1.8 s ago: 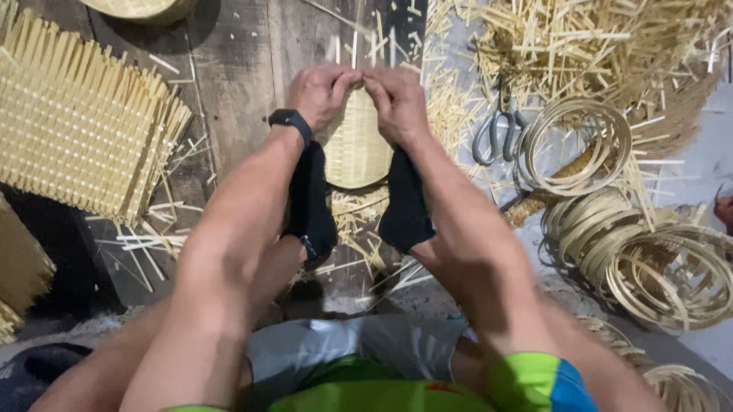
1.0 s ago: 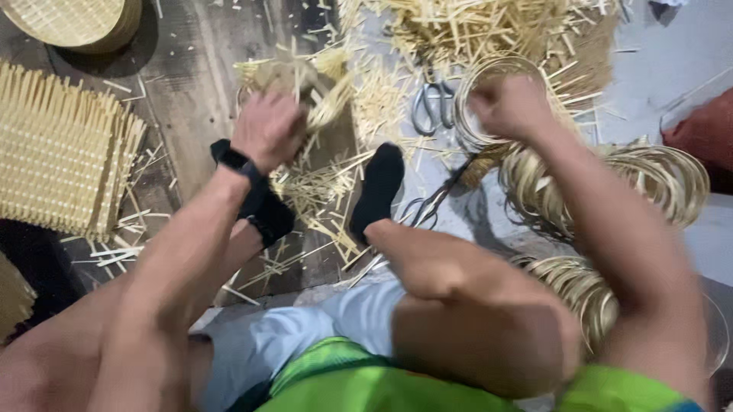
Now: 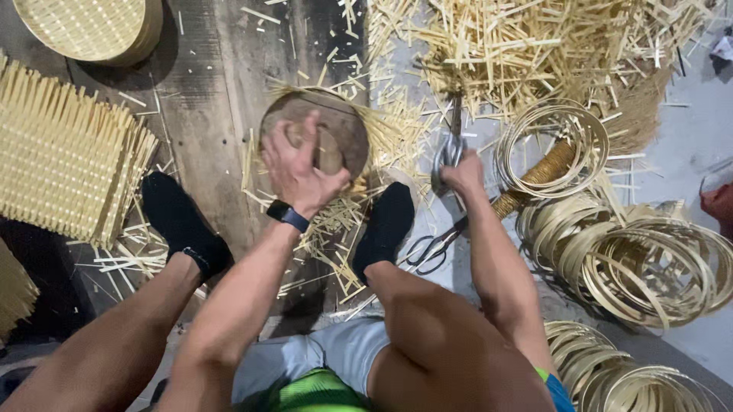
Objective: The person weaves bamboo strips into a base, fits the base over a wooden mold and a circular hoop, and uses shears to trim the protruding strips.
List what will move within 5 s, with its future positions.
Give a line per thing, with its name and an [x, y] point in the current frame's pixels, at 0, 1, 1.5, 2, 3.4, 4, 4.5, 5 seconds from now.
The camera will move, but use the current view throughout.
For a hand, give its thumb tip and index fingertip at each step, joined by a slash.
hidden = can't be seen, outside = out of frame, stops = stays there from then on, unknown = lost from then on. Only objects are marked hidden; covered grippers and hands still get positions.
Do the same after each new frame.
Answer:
round woven bamboo tray: [315, 140] [333, 154] [336, 162] [330, 156] [328, 153] [337, 155] [334, 155] [331, 154]
round wooden mold: [315, 142] [334, 153] [339, 163] [333, 157] [329, 154] [337, 156] [334, 156] [331, 156]
gray-handled metal shears: [455, 140] [406, 139] [411, 134] [403, 139] [403, 138] [396, 137] [392, 133] [397, 129]
left hand: [340, 170]/[315, 113] [346, 188]/[343, 129] [334, 195]/[358, 147] [361, 170]/[315, 135] [345, 191]/[356, 139] [354, 194]/[363, 137] [354, 191]/[369, 146] [353, 190]/[368, 152]
right hand: [447, 170]/[459, 158] [421, 152]/[433, 137] [412, 156]/[441, 135] [416, 153]/[428, 139] [420, 148]/[427, 133] [405, 154]/[424, 129] [405, 146]/[422, 124] [397, 145]/[421, 116]

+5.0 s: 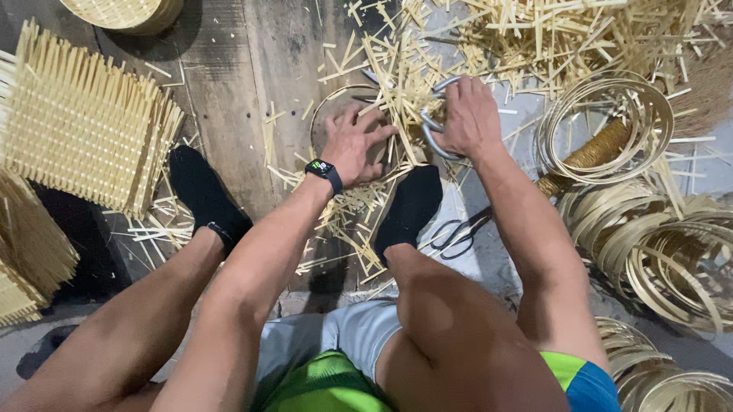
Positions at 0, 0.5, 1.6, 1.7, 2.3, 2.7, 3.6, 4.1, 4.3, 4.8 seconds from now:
round woven bamboo tray: [355, 132] [355, 137] [359, 127] [362, 126] [367, 130] [365, 132] [356, 121] [381, 121] [322, 119] [306, 95]
round wooden mold: [355, 134] [355, 137] [359, 127] [362, 127] [368, 130] [365, 133] [359, 124] [387, 137] [402, 150] [361, 129]
gray-handled metal shears: [426, 108] [432, 113] [499, 99] stops
left hand: [376, 170]/[393, 131] [368, 176]/[385, 152] [341, 68]/[338, 79] [355, 66]/[349, 80] [339, 71]/[336, 72] [324, 130]/[321, 128] [336, 154]/[319, 133] [365, 127]/[365, 105] [282, 84]/[289, 82] [256, 106]/[271, 104]
right hand: [425, 125]/[453, 94] [446, 126]/[458, 111] [449, 123]/[464, 107] [414, 122]/[418, 111] [402, 124]/[407, 123] [405, 142]/[406, 143] [400, 147]/[409, 134] [383, 165]/[410, 124] [424, 159]/[418, 138] [416, 133]/[392, 134]

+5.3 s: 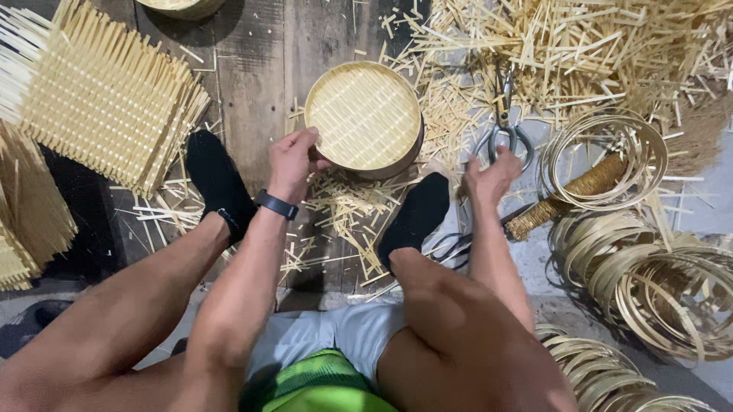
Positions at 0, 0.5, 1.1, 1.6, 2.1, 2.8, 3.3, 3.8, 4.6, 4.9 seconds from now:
round woven bamboo tray: [362, 116] [368, 122] [370, 131] outside outside outside stops
woven bamboo mat: [109, 96] [109, 96] [109, 96] [109, 96] [109, 96] [76, 90] [335, 83] [360, 126] [362, 132] [362, 132]
left hand: [313, 131]/[323, 132] [321, 131]/[329, 138] [330, 163]/[351, 157] [185, 7]/outside [194, 18]/outside [119, 123]/[113, 111] [321, 162]/[334, 148] [307, 131]/[287, 117] [294, 129]/[280, 111] [262, 117]/[239, 99]
right hand: [472, 160]/[497, 149] [479, 152]/[501, 145] [416, 181]/[418, 178] [417, 178]/[418, 176] [415, 178]/[416, 176] [379, 158]/[371, 176] [444, 136]/[426, 145] [410, 136]/[413, 128] [544, 172]/[570, 165] [568, 188]/[566, 183]

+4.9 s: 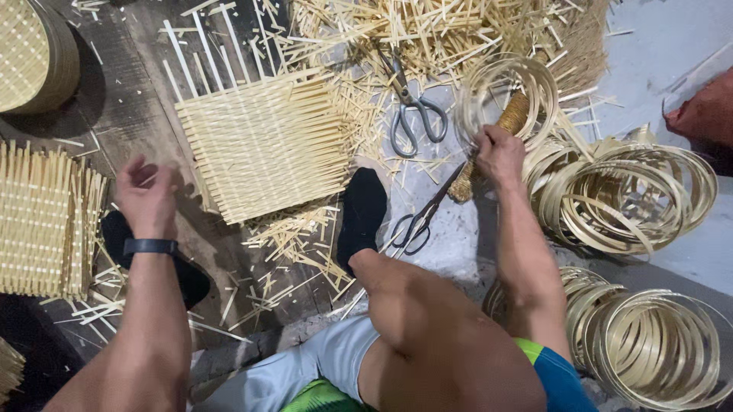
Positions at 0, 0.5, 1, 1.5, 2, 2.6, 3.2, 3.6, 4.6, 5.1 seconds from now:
thin bamboo hoop: [505, 105] [503, 106] [333, 202] [307, 251] [244, 152] [225, 135] [274, 141] [276, 142] [285, 142] [281, 156]
left hand: [174, 166]/[146, 158] [153, 158]/[120, 144] [276, 159]/[295, 147] [204, 139]/[243, 198] [122, 137]/[154, 142] [115, 119]/[138, 148] [213, 139]/[209, 133] [230, 154]/[221, 147] [243, 156]/[231, 151] [237, 165]/[227, 164]
right hand: [482, 135]/[479, 131] [520, 120]/[509, 121] [360, 166]/[351, 123] [253, 196]/[263, 188] [325, 91]/[298, 110] [334, 109]/[318, 152] [330, 115]/[330, 110] [323, 128]/[327, 121] [330, 129]/[334, 122] [318, 145]/[327, 135]

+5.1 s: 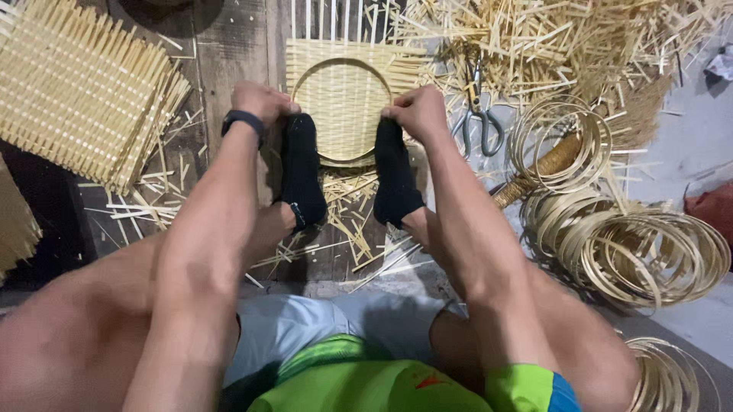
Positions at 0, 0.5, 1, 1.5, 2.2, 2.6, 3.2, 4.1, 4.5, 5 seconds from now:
gray-handled metal shears: [475, 109] [475, 109] [475, 109] [475, 109] [475, 109] [468, 105] [461, 161] [407, 114] [415, 99] [412, 99]
woven bamboo mat: [346, 103] [362, 84] [349, 88] [349, 98] [347, 92] [342, 99] [341, 90] [343, 90] [351, 93] [354, 94]
thin bamboo hoop: [341, 110] [353, 101] [348, 102] [348, 103] [347, 102] [342, 105] [343, 95] [344, 99] [353, 99] [353, 100]
left hand: [295, 107]/[285, 103] [346, 51]/[348, 44] [346, 52]/[344, 51] [346, 43]/[342, 44] [355, 161]/[367, 150] [359, 146]/[373, 95] [323, 64]/[267, 43] [368, 119]/[339, 76] [373, 131]/[352, 71] [371, 139]/[361, 75]
right hand: [383, 107]/[392, 102] [322, 153]/[321, 112] [360, 53]/[357, 44] [391, 34]/[377, 50] [458, 141]/[473, 127] [451, 145]/[482, 123] [453, 182]/[465, 173] [405, 136]/[428, 123] [417, 120]/[437, 103] [411, 120]/[433, 108]

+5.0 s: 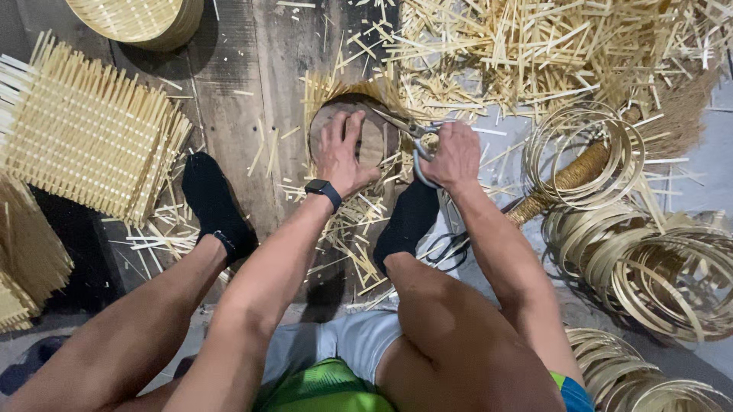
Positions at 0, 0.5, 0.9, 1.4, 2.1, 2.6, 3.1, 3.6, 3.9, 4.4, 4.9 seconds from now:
gray-handled metal shears: [416, 132] [412, 126] [408, 118] [411, 118] [432, 128] [434, 135] [436, 118] [419, 123] [411, 121] [419, 124] [419, 126]
left hand: [375, 173]/[360, 112] [370, 178]/[372, 117] [378, 161]/[362, 108] [363, 180]/[378, 131] [368, 171]/[360, 110] [353, 175]/[370, 120] [372, 162]/[350, 114] [377, 158]/[341, 109] [371, 164]/[356, 115] [363, 174]/[367, 124] [350, 187]/[379, 143]
right hand: [420, 148]/[443, 134] [428, 143]/[446, 129] [416, 141]/[440, 120] [421, 136]/[439, 114] [429, 139]/[450, 124] [444, 131]/[452, 118] [447, 135]/[466, 125] [433, 139]/[445, 126] [425, 140]/[443, 123] [424, 141]/[445, 121] [437, 140]/[444, 123]

